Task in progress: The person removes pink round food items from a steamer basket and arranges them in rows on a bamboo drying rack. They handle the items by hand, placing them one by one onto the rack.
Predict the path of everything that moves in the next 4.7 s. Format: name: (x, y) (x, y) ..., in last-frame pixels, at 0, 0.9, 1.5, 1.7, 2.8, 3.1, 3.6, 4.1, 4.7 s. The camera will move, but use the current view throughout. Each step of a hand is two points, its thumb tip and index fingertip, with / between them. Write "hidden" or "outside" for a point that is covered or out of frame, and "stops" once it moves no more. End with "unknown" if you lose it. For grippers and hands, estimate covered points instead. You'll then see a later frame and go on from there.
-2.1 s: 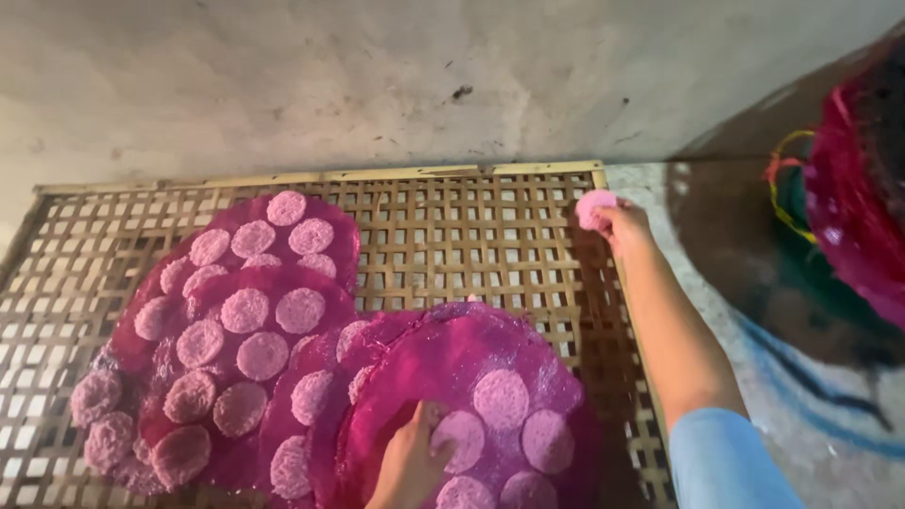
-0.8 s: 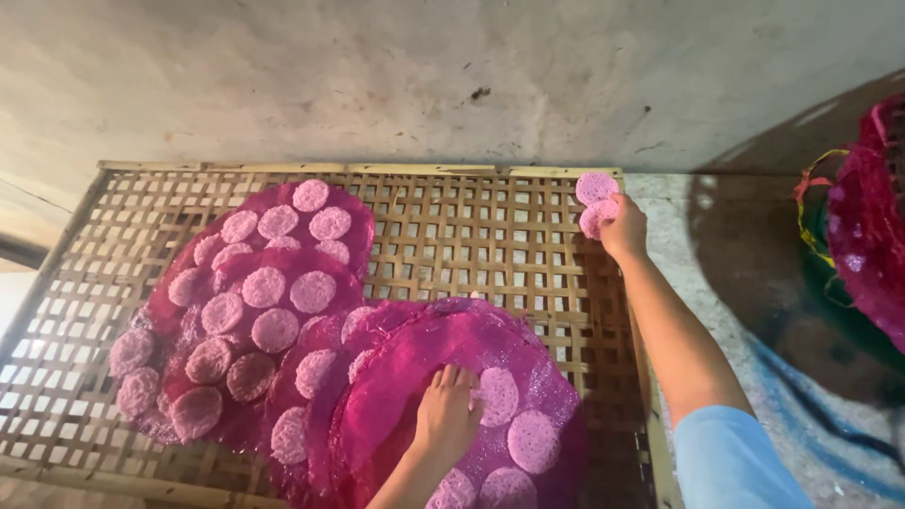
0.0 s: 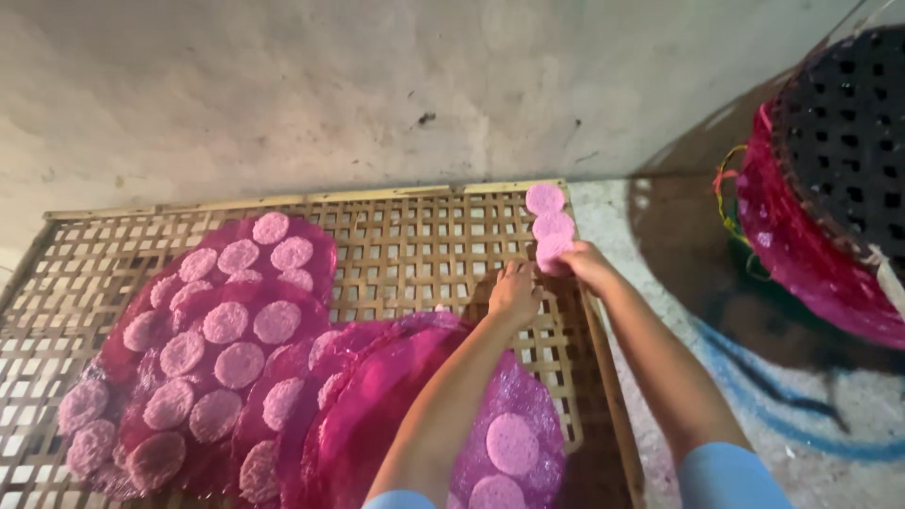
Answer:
pink round cracker: (512, 443) (568, 458) (562, 292) (564, 295) (564, 280) stops
pink round cracker: (498, 496) (498, 496) (498, 496) (498, 496) (571, 447) (572, 337) (568, 321) (575, 315) (575, 315)
pink round cracker: outside outside outside outside outside outside outside outside (574, 368)
left hand: (540, 288)/(534, 261) (574, 441)/(564, 427) (548, 290)/(545, 280) (539, 313)/(536, 294) (533, 472)/(517, 430) (559, 352)/(555, 328) (510, 376)/(512, 349) outside/(478, 505) (526, 382)/(524, 362)
right hand: (558, 254)/(549, 252) (589, 430)/(571, 423) (566, 280)/(572, 257) (570, 290)/(586, 262) (562, 479)/(551, 456) (564, 354)/(558, 342) (572, 343)/(581, 316) outside (581, 377)/(586, 352)

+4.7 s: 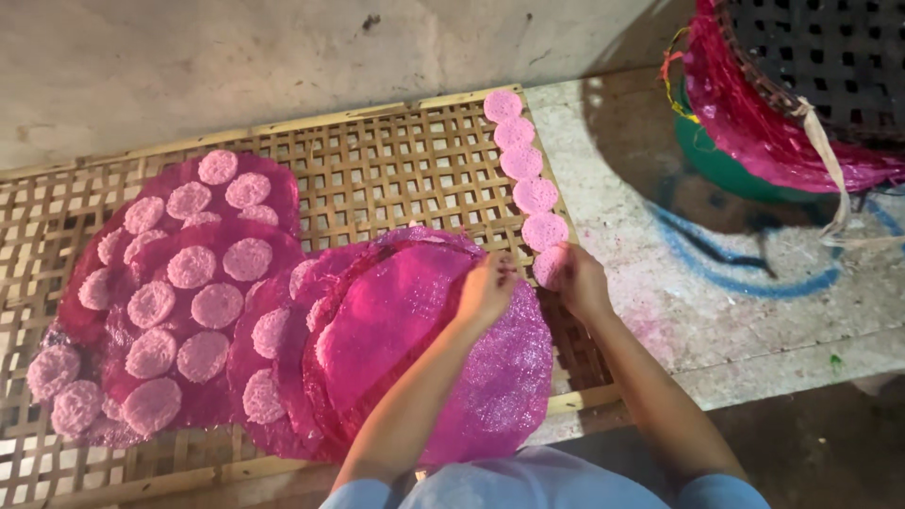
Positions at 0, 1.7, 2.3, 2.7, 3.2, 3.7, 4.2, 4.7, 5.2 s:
pink round cracker: hidden (466, 290) (466, 290) (409, 299) (284, 288) (363, 291) (559, 308) (572, 299) (580, 301)
pink round cracker: hidden (475, 344) (475, 344) (447, 344) (371, 330) (371, 330) (371, 330) (382, 333) (578, 361)
pink round cracker: hidden (373, 289) (373, 289) (347, 294) (252, 289) stops
pink round cracker: hidden (419, 268) (419, 268) (391, 274) (308, 267) stops
pink round cracker: hidden (427, 318) (427, 318) (395, 323) (317, 317) stops
pink round cracker: hidden (436, 388) (436, 388) (412, 387) (340, 379) stops
pink round cracker: hidden (384, 361) (384, 361) (354, 365) (282, 362) stops
pink round cracker: hidden (340, 332) (340, 332) (308, 339) (223, 345) stops
dark red round mesh liner: hidden (406, 347) (417, 336) (394, 344) (310, 326) stops
magenta round mesh liner: hidden (292, 394) (303, 369) (237, 372) (116, 336) hidden hidden hidden hidden
left hand: (513, 275)/(509, 258) (240, 386)/(198, 394) (205, 400)/(198, 388) (152, 409)/(148, 393) (144, 391)/(126, 373) (359, 287)/(343, 258) (363, 327)/(359, 289) (393, 339)/(386, 325) (465, 357)/(458, 335)
right hand: (562, 265)/(565, 242) (459, 265)/(450, 244) (349, 257)/(335, 240) (315, 257)/(299, 253) (272, 248)/(257, 226) (422, 349)/(418, 337) (562, 314)/(567, 295) (566, 320)/(571, 300) (586, 367)/(589, 358)

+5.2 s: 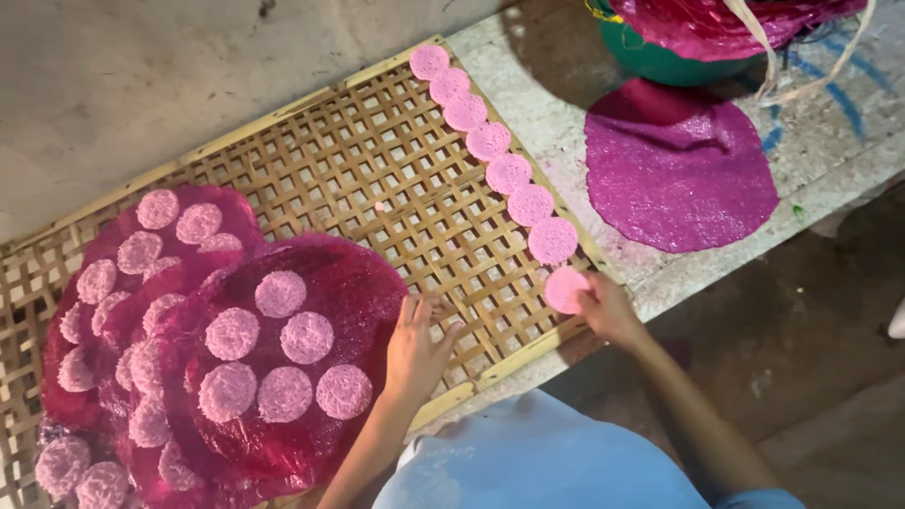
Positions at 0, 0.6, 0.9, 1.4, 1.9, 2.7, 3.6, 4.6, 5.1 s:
pink round cracker: (232, 334) (238, 332) (233, 332) (379, 119) (388, 81) stops
pink round cracker: (280, 293) (280, 293) (280, 293) (235, 331) (252, 335) (396, 135) (407, 109) stops
pink round cracker: (307, 338) (307, 338) (307, 338) (307, 338) (307, 338) (307, 338) (307, 338) (417, 204) (410, 131)
left hand: (458, 324)/(444, 306) (246, 324)/(210, 327) (258, 303)/(241, 301) (213, 311)/(181, 310) (215, 317)/(196, 320) (370, 117)/(364, 100) (288, 266)/(269, 240) (394, 184)/(395, 165) (394, 122)/(388, 108)
right hand: (576, 293)/(576, 283) (462, 275)/(460, 253) (311, 290)/(305, 289) (363, 90)/(357, 106) (372, 59)/(368, 43) (379, 99)/(377, 93) (396, 208)/(382, 174) (410, 181)/(390, 155) (403, 106)/(381, 82)

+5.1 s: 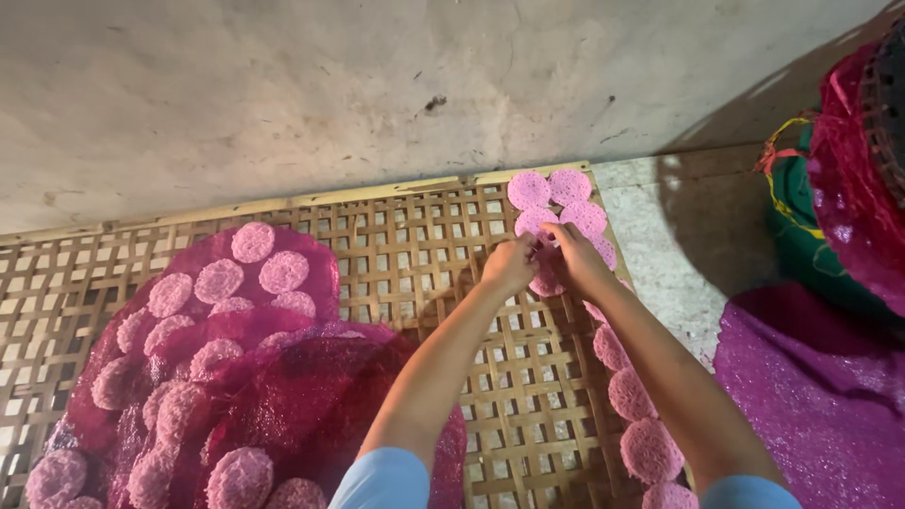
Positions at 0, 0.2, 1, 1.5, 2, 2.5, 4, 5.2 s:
pink round cracker: (546, 274) (546, 270) (545, 293) stops
pink round cracker: hidden hidden outside (499, 440) (561, 327) (555, 338) stops
pink round cracker: (298, 498) (298, 498) (298, 498) (298, 498) (298, 498) outside (568, 391) (570, 394)
pink round cracker: (240, 479) (240, 479) (240, 479) (240, 479) (240, 479) (240, 479) (240, 479) (581, 444)
left hand: (536, 264)/(534, 245) (534, 257)/(533, 239) outside (479, 458)/(463, 424) (552, 335)/(541, 312) outside/(287, 499) (390, 455)/(400, 426) (575, 475)/(569, 443)
right hand: (555, 258)/(543, 227) (561, 253)/(550, 223) outside (523, 445)/(506, 428) (565, 339)/(576, 305) (507, 477)/(500, 444) (571, 434)/(577, 395) (601, 477)/(609, 438)

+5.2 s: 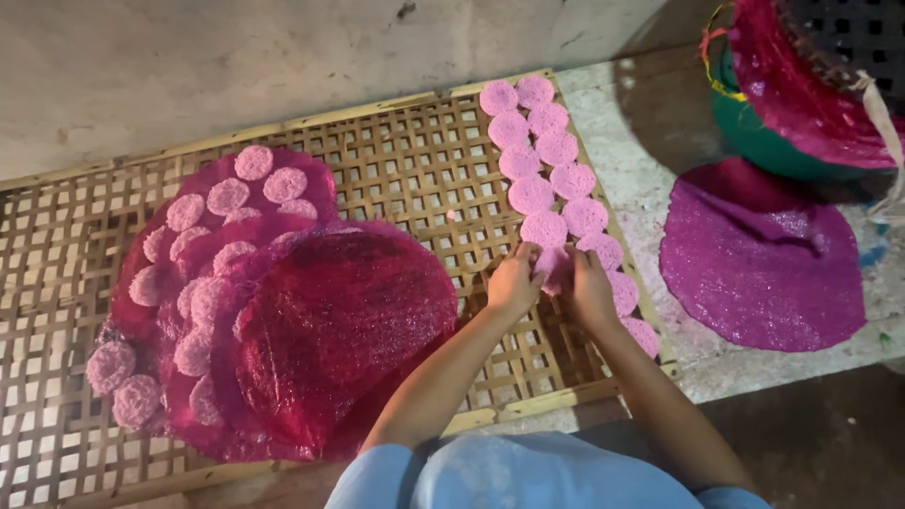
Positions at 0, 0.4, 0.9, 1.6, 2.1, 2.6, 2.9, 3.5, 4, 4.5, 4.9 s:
pink round cracker: hidden hidden hidden (409, 269) (399, 257) (490, 321) (559, 319) (564, 309) stops
pink round cracker: hidden hidden hidden (406, 308) (406, 308) (406, 308) (407, 311) (525, 369) (577, 359) (578, 349) (578, 349)
pink round cracker: hidden hidden hidden (393, 359) (393, 359) (393, 359) (393, 359) (393, 359) (398, 364) (448, 246) (453, 103)
dark red round mesh liner: (346, 339) (346, 339) (489, 267) (724, 258) stops
left hand: (543, 274)/(538, 252) (449, 310)/(439, 290) (404, 347)/(399, 326) (463, 312)/(458, 294) (397, 258)/(376, 241) (463, 329)/(455, 294) (390, 313)/(388, 286) (513, 392)/(503, 359) (389, 370)/(381, 342) (388, 271)/(371, 247) (328, 233)/(311, 217)
right hand: (564, 277)/(569, 246) (462, 274)/(460, 254) (589, 227)/(593, 229) (871, 304)/(893, 303) (506, 303)/(502, 294) (508, 319)/(502, 308) (566, 329)/(572, 304) (545, 368)/(540, 354) (573, 369)/(584, 333) (460, 242)/(452, 235) (451, 95)/(449, 80)

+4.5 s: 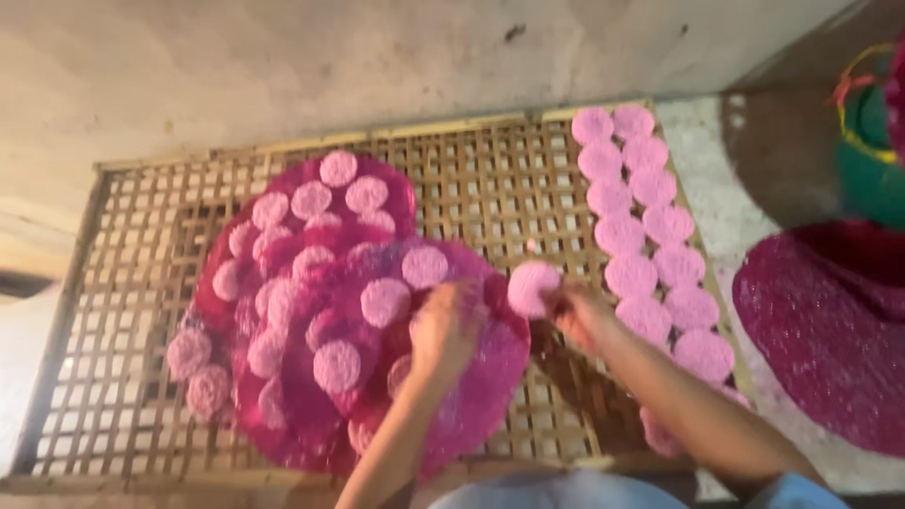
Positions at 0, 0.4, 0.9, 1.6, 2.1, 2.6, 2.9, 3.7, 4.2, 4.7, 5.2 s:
pink round cracker: (533, 288) (548, 136) (555, 135) stops
pink round cracker: (424, 267) (426, 258) (487, 196) (551, 158) (560, 169) stops
pink round cracker: (385, 301) (385, 301) (385, 301) (383, 297) (419, 286) (559, 206) (555, 198) (563, 214) stops
pink round cracker: (431, 332) (431, 332) (431, 332) (431, 332) (431, 332) (435, 327) (430, 329) (569, 246) (569, 262) stops
pink round cracker: (403, 376) (403, 376) (403, 376) (403, 376) (403, 376) (403, 376) (403, 376) (414, 384) (421, 379) (558, 302) (569, 296)
left hand: (479, 316)/(464, 288) (414, 260)/(399, 242) (491, 197)/(478, 180) (371, 289)/(352, 269) (425, 292)/(412, 279) (426, 311)/(411, 285) (413, 329)/(399, 311) (417, 387)/(398, 368) (412, 399)/(399, 383) (344, 379)/(321, 351) (336, 390)/(315, 372)
right hand: (552, 289)/(542, 280) (551, 130)/(551, 114) (519, 167)/(508, 194) (547, 163)/(552, 123) (454, 277)/(438, 278) (560, 204)/(564, 180) (560, 204)/(561, 171) (574, 249)/(581, 223) (499, 362)/(490, 354) (563, 309)/(562, 295) (565, 317)/(567, 285)

